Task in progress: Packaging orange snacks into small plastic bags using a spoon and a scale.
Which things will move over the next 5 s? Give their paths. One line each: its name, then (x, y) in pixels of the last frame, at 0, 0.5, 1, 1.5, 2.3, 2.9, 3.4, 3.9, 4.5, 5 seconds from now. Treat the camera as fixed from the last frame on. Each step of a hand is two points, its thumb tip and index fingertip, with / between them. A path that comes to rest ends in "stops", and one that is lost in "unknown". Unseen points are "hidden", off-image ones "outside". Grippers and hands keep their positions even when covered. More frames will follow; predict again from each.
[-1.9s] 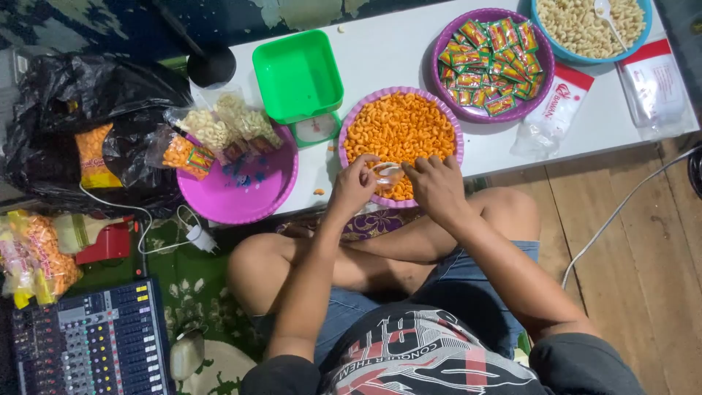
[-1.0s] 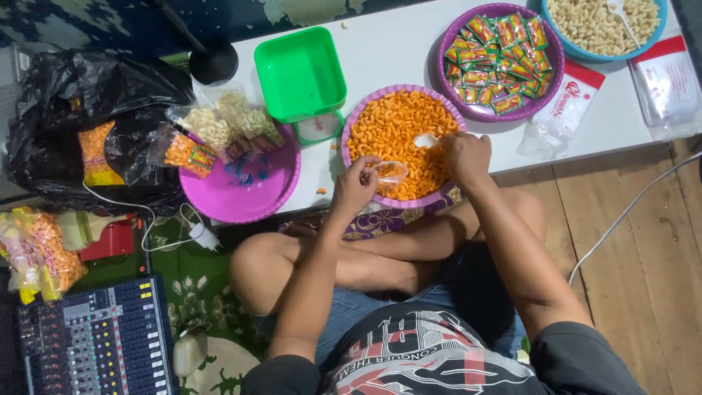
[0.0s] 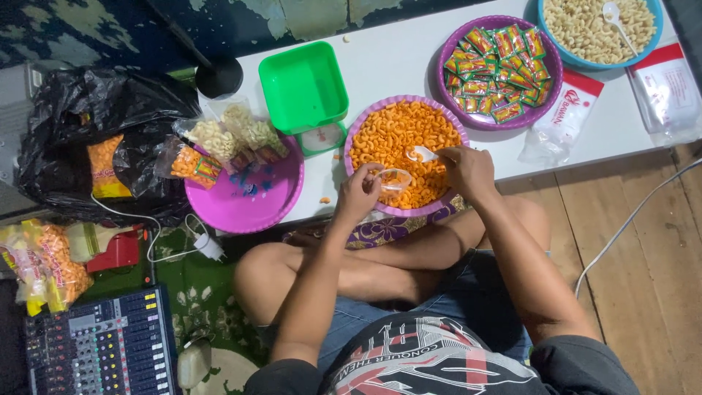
white plastic spoon: (431, 155) (400, 169) (374, 115) (386, 126) (403, 130) (407, 182) (431, 134) (437, 141) (439, 160) (436, 156)
small clear plastic bag: (394, 180) (394, 179) (391, 186) (368, 182) (366, 181) (369, 174) (378, 175) (389, 177) (392, 180) (394, 180)
left hand: (379, 180)/(382, 170) (376, 177)/(380, 166) (373, 184)/(378, 180) (348, 178)/(352, 175) (346, 173)/(351, 171) (350, 168)/(353, 165) (359, 168)/(362, 166) (371, 174)/(375, 165) stops
right hand: (444, 160)/(440, 157) (424, 170)/(412, 169) (389, 102)/(384, 111) (400, 104)/(391, 114) (418, 114)/(409, 123) (424, 177)/(411, 181) (456, 133)/(438, 129) (460, 144)/(452, 142) (453, 158)/(451, 158) (454, 153)/(451, 158)

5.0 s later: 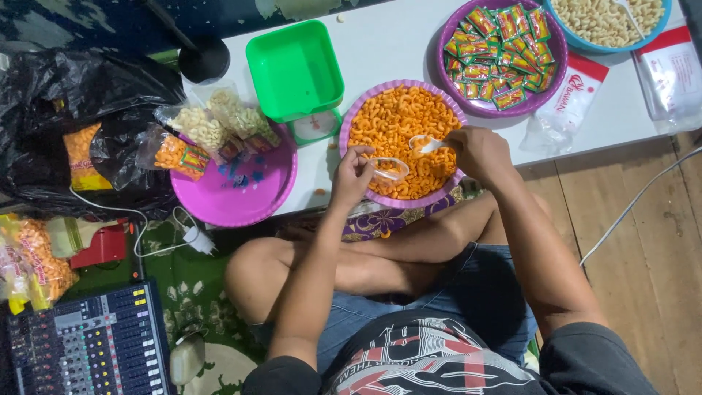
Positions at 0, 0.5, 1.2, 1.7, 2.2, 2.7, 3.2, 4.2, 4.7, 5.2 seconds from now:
white plastic spoon: (434, 145) (403, 160) (395, 162) (418, 133) (398, 166) (413, 161) (406, 160) (410, 120) stops
small clear plastic bag: (391, 170) (390, 166) (389, 171) (392, 169) (383, 172) (387, 172) (385, 173) (382, 174) (378, 174) (305, 100)
left hand: (372, 165)/(373, 152) (375, 166)/(375, 152) (369, 167)/(372, 163) (373, 170)/(375, 163) (374, 173)/(378, 164) (372, 175)/(377, 163) (370, 174)/(374, 166) (368, 171)/(366, 168) (361, 177)/(358, 172) (277, 93)/(273, 92)
right hand: (453, 143)/(449, 147) (423, 161)/(413, 158) (424, 165)/(411, 163) (412, 153)/(415, 156) (390, 174)/(389, 171) (402, 164)/(401, 164) (397, 164)/(398, 170) (395, 173)/(396, 159) (389, 168)/(387, 161) (324, 81)/(317, 74)

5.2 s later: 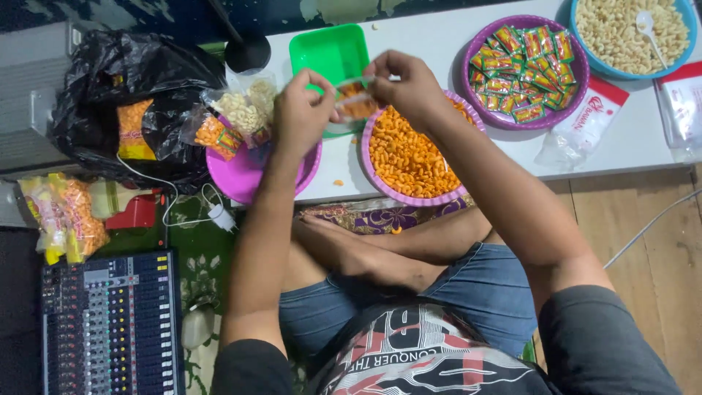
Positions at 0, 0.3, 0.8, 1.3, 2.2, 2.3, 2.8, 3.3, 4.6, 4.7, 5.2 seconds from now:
white plastic spoon: (446, 132) (446, 132) (446, 132) (430, 136) (437, 135) (437, 135) (437, 135) (437, 135) (437, 135) (446, 116) (471, 126)
small clear plastic bag: (354, 101) (332, 71) (332, 85) (332, 89) (332, 89) (332, 89) (332, 89) (332, 89) (415, 171) (417, 170) (420, 173)
left hand: (331, 92)/(327, 91) (310, 66)/(304, 64) (317, 83)/(307, 76) (283, 123)/(287, 131) (343, 167)/(336, 184) (337, 170)/(340, 176) (338, 172)/(340, 178) (308, 104)/(305, 103) (402, 166)/(398, 165) stops
right hand: (373, 85)/(368, 79) (352, 59)/(346, 52) (347, 75)/(348, 67) (418, 97)/(426, 113) (474, 149)/(474, 164) (477, 150)/(477, 145) (484, 142)/(481, 162) (409, 95)/(409, 85) (442, 157)/(438, 154) (448, 150)/(452, 146) (491, 154)/(488, 152)

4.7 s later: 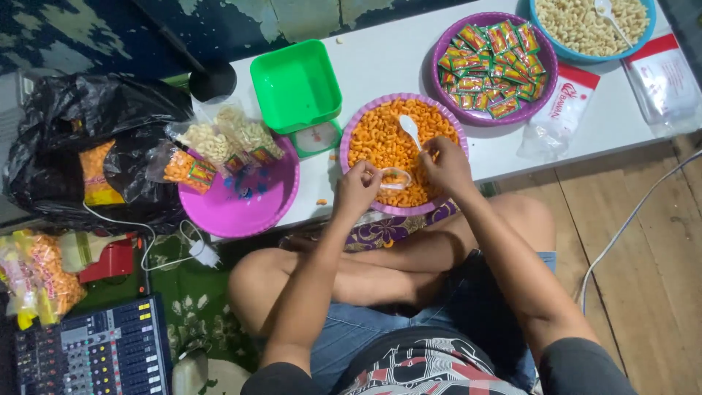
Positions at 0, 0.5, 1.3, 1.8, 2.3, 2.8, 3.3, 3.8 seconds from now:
white plastic spoon: (414, 133) (441, 139) (442, 164) (394, 169) (384, 175) (415, 159) (415, 145) (424, 151)
right hand: (423, 155)/(426, 150) (466, 155)/(463, 152) (463, 171)/(457, 170) (433, 172)/(417, 167) (416, 177)/(410, 176) (456, 168)/(441, 158) (442, 152)/(435, 152) (453, 160)/(448, 155)

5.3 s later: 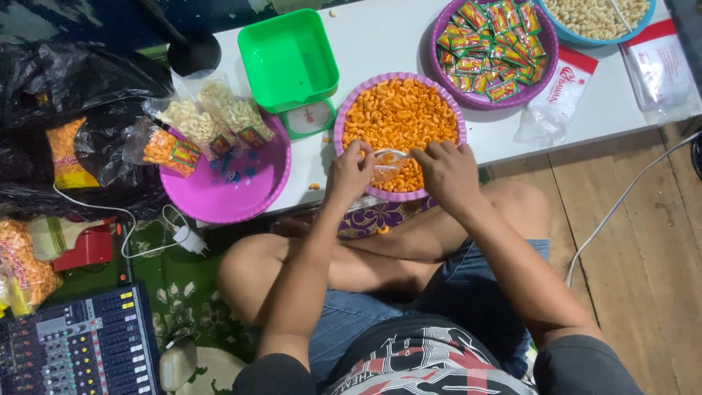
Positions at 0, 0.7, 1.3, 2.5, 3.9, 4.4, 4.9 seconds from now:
white plastic spoon: (397, 155) (390, 165) (424, 124) (412, 153) (414, 158) (444, 131) (463, 113)
right hand: (428, 159)/(412, 150) (422, 166)/(404, 156) (431, 147)/(431, 148) (398, 156)/(404, 153) (401, 160)/(407, 159) (426, 137)/(423, 136) (486, 120)/(473, 111)

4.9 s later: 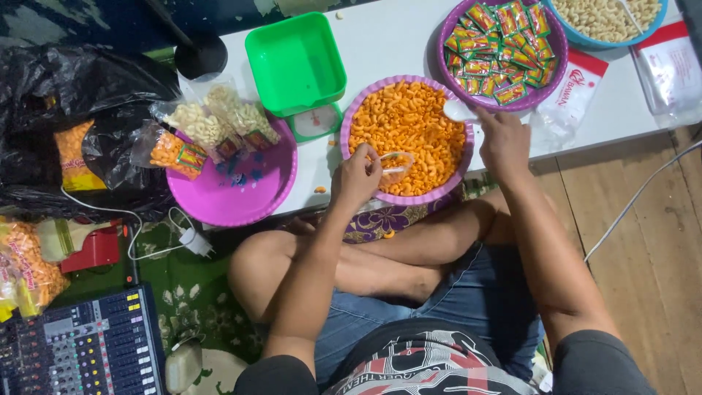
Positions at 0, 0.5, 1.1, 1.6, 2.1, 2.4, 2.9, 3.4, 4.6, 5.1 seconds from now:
white plastic spoon: (465, 114) (442, 132) (440, 125) (440, 122) (399, 156) (395, 168) (401, 160) (420, 149) (421, 153) (434, 152)
right hand: (488, 122)/(476, 113) (464, 138)/(450, 132) (457, 131)/(445, 125) (462, 128)/(449, 123) (432, 161)/(409, 148) (422, 172)/(408, 164) (433, 167)/(414, 153) (445, 153)/(440, 150) (405, 171)/(415, 174) (418, 162)/(418, 171)

